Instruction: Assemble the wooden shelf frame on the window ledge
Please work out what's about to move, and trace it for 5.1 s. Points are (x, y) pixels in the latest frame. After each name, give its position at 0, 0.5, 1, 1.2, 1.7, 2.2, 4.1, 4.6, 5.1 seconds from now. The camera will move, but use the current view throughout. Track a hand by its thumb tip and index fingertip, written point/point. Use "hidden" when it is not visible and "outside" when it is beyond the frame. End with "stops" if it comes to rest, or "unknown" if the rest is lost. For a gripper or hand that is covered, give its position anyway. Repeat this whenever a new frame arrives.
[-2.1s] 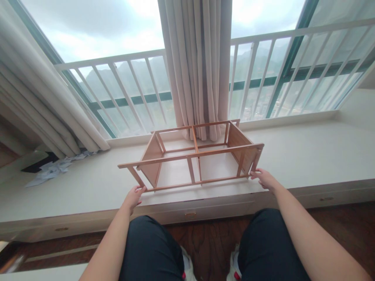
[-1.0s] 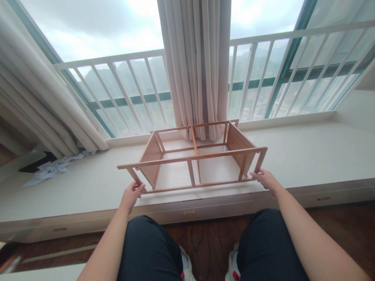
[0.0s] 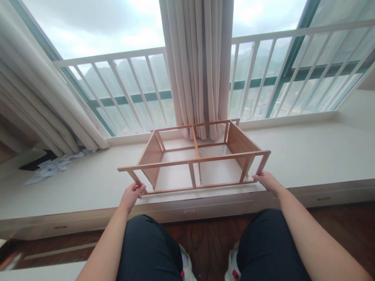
wooden ladder-like side frame: (192, 174) (194, 175) (197, 174) (198, 174) (200, 174) (201, 174) hidden hidden (209, 175)
left hand: (147, 185)/(144, 186) (149, 185)/(146, 186) (151, 184)/(150, 185) (152, 183)/(150, 185) (153, 183)/(152, 186) (154, 183)/(152, 186) outside outside outside
right hand: (252, 176)/(254, 177) (253, 176)/(254, 178) (255, 174)/(257, 177) (256, 174)/(258, 177) (256, 170)/(260, 175) (259, 168)/(270, 167) unknown

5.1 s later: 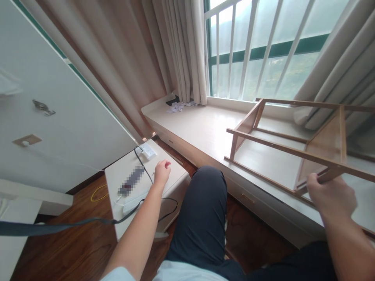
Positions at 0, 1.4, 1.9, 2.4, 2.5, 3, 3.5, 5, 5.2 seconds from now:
small metal screw: (170, 164) (227, 132) (233, 133) (235, 132) (235, 132) (234, 133) hidden hidden hidden
left hand: (167, 168)/(171, 164) (228, 132)/(220, 131) (235, 132)/(227, 132) (237, 132)/(229, 132) (237, 131)/(229, 132) (236, 131)/(226, 127) (237, 130)/(229, 127) (238, 128)/(233, 125) (239, 126)/(235, 127)

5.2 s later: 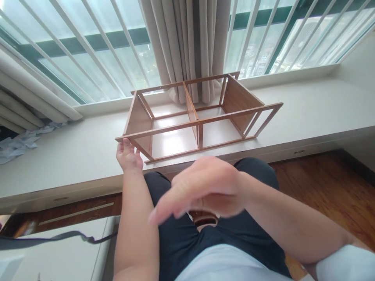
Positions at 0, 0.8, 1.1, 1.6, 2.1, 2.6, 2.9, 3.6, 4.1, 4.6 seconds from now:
wooden ladder-like side frame: (200, 135) (211, 131) (215, 126) (226, 122) stops
wooden shelf body with three panels: (192, 110) (197, 109) (201, 109) (208, 106) stops
left hand: (126, 136)/(125, 138) (139, 137)/(138, 139) (146, 136)/(146, 137) (167, 137)/(165, 136) (173, 137)/(165, 132) stops

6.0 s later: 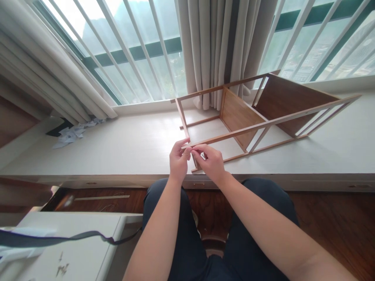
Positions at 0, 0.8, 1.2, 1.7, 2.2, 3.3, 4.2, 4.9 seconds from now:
small metal hex key: hidden hidden hidden (193, 157) (197, 155) (209, 154) (202, 157) (195, 154)
left hand: (191, 147)/(189, 139) (189, 151)/(186, 140) (191, 156)/(183, 153) (192, 159)/(194, 163) (189, 154)/(194, 153) (193, 149)/(195, 150) (191, 149)/(196, 149) (191, 149)/(196, 153)
right hand: (193, 152)/(192, 152) (192, 152)/(194, 153) (193, 153)/(195, 152) (194, 155)/(196, 154) (198, 156)/(196, 150) (209, 157)/(213, 159) (207, 163)/(207, 162) (200, 164)/(197, 164)

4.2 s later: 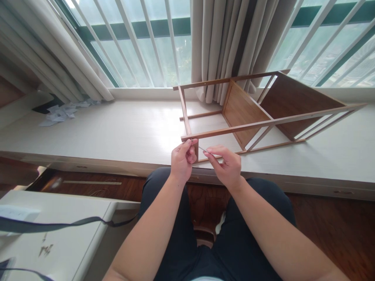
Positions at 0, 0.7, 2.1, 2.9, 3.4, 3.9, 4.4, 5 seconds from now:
wooden ladder-like side frame: (260, 137) (260, 137) (240, 141) (232, 141) (233, 142) (236, 141) stops
small metal hex key: (203, 149) (196, 145) (191, 145) (186, 148) (189, 148) (192, 147) (192, 148) (188, 147)
left hand: (192, 139)/(197, 141) (192, 139)/(196, 144) (188, 139)/(195, 142) (184, 137)/(194, 138) stops
right hand: (207, 155)/(207, 154) (200, 155)/(197, 155) (195, 151)/(197, 157) (183, 150)/(193, 156) (187, 150)/(196, 156) (194, 151)/(199, 157) (193, 150)/(197, 158) (187, 148)/(195, 156)

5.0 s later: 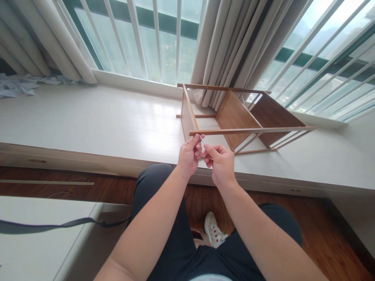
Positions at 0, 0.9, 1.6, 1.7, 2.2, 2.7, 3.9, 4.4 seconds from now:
right hand: (204, 143)/(207, 153) (205, 146)/(210, 154) (205, 148)/(210, 154) (205, 147)/(210, 154) (201, 145)/(207, 153) (202, 145)/(200, 149) (204, 147)/(209, 154) (204, 148)/(208, 154)

